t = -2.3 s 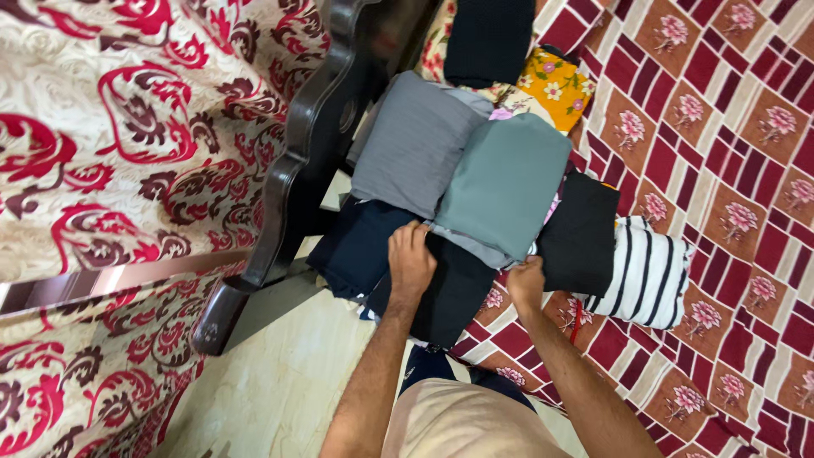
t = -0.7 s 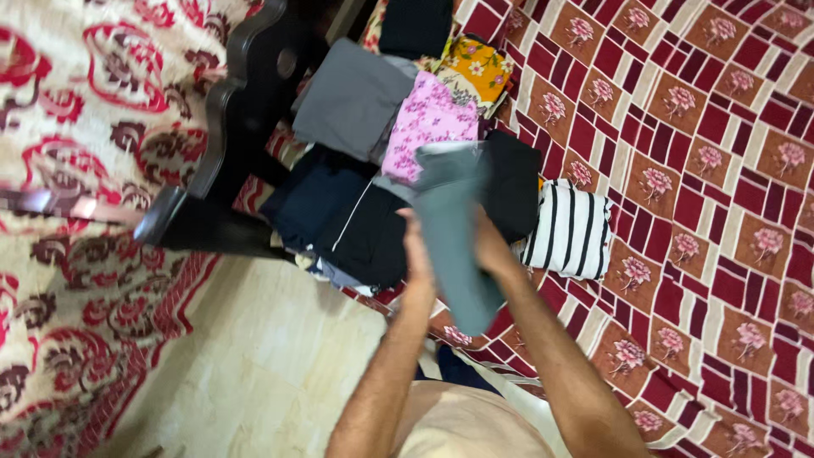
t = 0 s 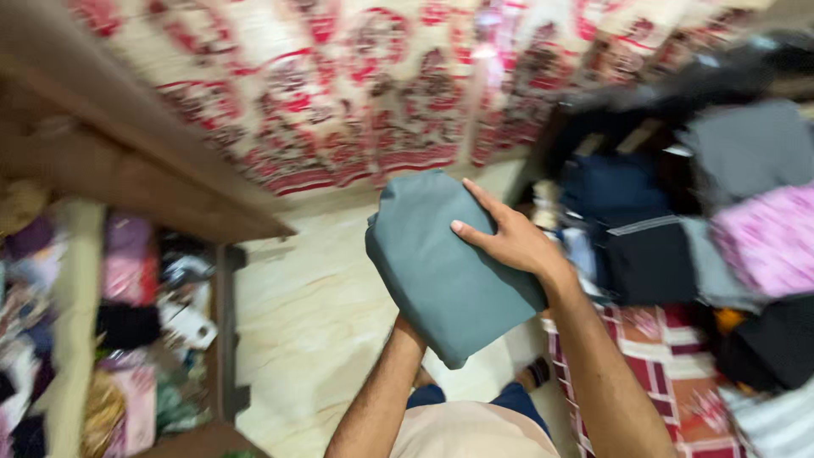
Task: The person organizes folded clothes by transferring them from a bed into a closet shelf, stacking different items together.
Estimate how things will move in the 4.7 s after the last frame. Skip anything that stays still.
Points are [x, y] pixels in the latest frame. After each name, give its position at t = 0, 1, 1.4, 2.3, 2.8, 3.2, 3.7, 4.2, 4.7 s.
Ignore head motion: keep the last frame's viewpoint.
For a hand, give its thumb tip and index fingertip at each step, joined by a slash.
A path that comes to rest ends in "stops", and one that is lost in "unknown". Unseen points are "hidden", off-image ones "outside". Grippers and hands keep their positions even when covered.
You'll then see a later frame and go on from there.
folded teal-green garment: [448, 265] outside outside outside outside outside outside outside hidden
left hand: [429, 235]/[462, 210] outside outside outside outside outside outside outside [274, 241]/[285, 217]
right hand: [459, 228]/[468, 182] outside outside unknown

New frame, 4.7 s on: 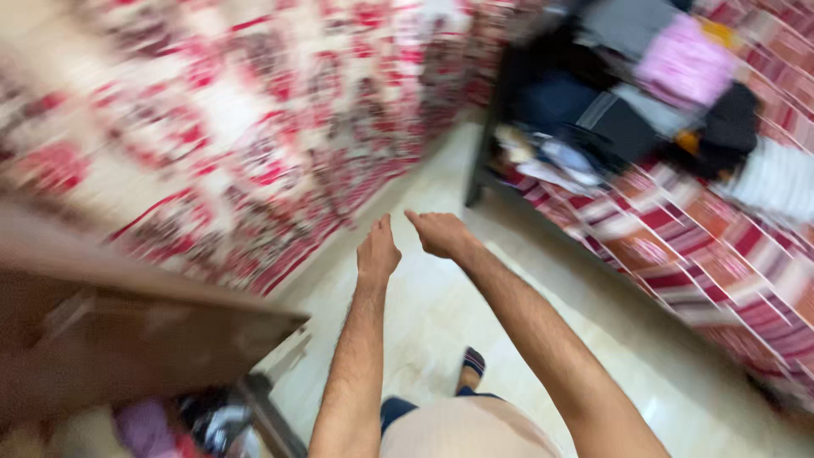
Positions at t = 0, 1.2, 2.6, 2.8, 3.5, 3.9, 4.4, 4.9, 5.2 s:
white shirt with black stripes: hidden [765, 151] outside [806, 122] [662, 81] [517, 127] [296, 282] outside outside
left hand: [387, 244]/[385, 218] [616, 171]/[624, 168] [713, 154]/[714, 151] [743, 116]/[733, 116] [609, 91]/[625, 76] [472, 164]/[480, 120] [279, 286]/[242, 273] outside outside
right hand: [426, 233]/[409, 216] [659, 202]/[662, 187] [807, 167]/[801, 171] [755, 138]/[764, 145] [628, 76]/[639, 47] [494, 151]/[482, 97] [284, 274]/[242, 256] outside outside

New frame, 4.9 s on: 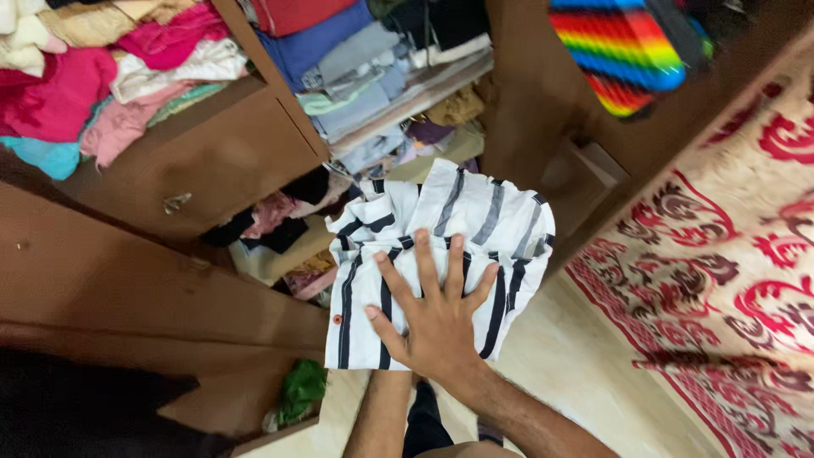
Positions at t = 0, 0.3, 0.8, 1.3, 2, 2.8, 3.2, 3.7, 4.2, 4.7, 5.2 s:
white shirt with black stripes: [436, 267] [395, 204] [365, 150] [367, 6] outside outside outside outside outside outside hidden
left hand: [405, 284]/[433, 256] [363, 231]/[393, 210] [329, 180]/[362, 164] [320, 11]/outside outside outside outside outside outside [409, 149]/[412, 118] [449, 357]/[446, 358]
right hand: [371, 308]/[381, 255] [327, 236]/[334, 188] [291, 174]/[297, 133] [293, 42]/outside outside outside outside outside outside [422, 150]/[424, 135] [535, 457]/[539, 449]

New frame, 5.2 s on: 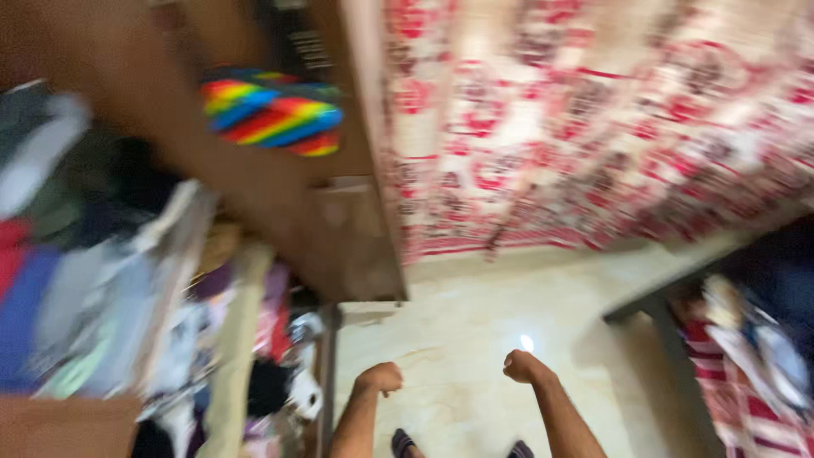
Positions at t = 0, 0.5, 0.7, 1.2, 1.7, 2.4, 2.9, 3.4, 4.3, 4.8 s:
folded white checked garment: hidden outside outside outside outside outside outside outside [743, 384] [438, 378]
left hand: [398, 385]/[398, 388] [593, 384]/[591, 383] [697, 406]/[700, 411] outside outside outside outside outside [612, 379]/[646, 336] [341, 431]/[362, 355]
right hand: [504, 365]/[502, 359] outside outside outside outside outside outside outside [755, 348]/[712, 344] [437, 320]/[425, 275]

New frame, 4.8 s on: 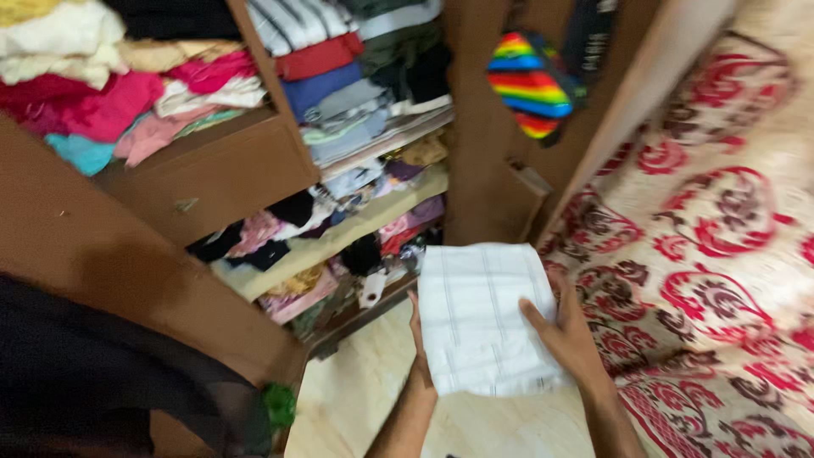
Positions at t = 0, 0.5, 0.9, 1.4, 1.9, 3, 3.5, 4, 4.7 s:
folded white checked garment: [490, 318] [394, 135] [359, 24] outside outside outside outside hidden hidden
left hand: [411, 286]/[460, 269] [349, 164]/[380, 143] [318, 65]/[351, 44] outside outside outside [392, 38]/[389, 8] [465, 289]/[484, 270] outside
right hand: [524, 300]/[547, 270] [388, 164]/[390, 132] [359, 60]/[358, 27] outside outside outside [392, 47]/[397, 19] [482, 315]/[495, 296] outside

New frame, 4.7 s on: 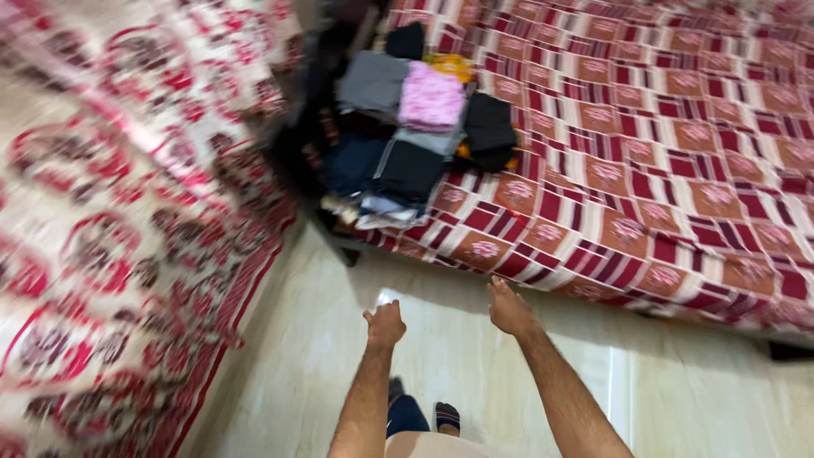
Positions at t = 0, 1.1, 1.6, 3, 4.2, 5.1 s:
folded gray garment: [373, 84] [373, 84] [373, 84] [404, 62] [412, 118] outside
left hand: [393, 322]/[394, 309] [422, 202]/[419, 190] [408, 171]/[406, 162] [412, 75]/[392, 60] [410, 127]/[408, 113] outside
right hand: [492, 307]/[490, 285] [500, 208]/[502, 194] [487, 195]/[484, 185] [439, 91]/[440, 96] [396, 117]/[383, 90] outside

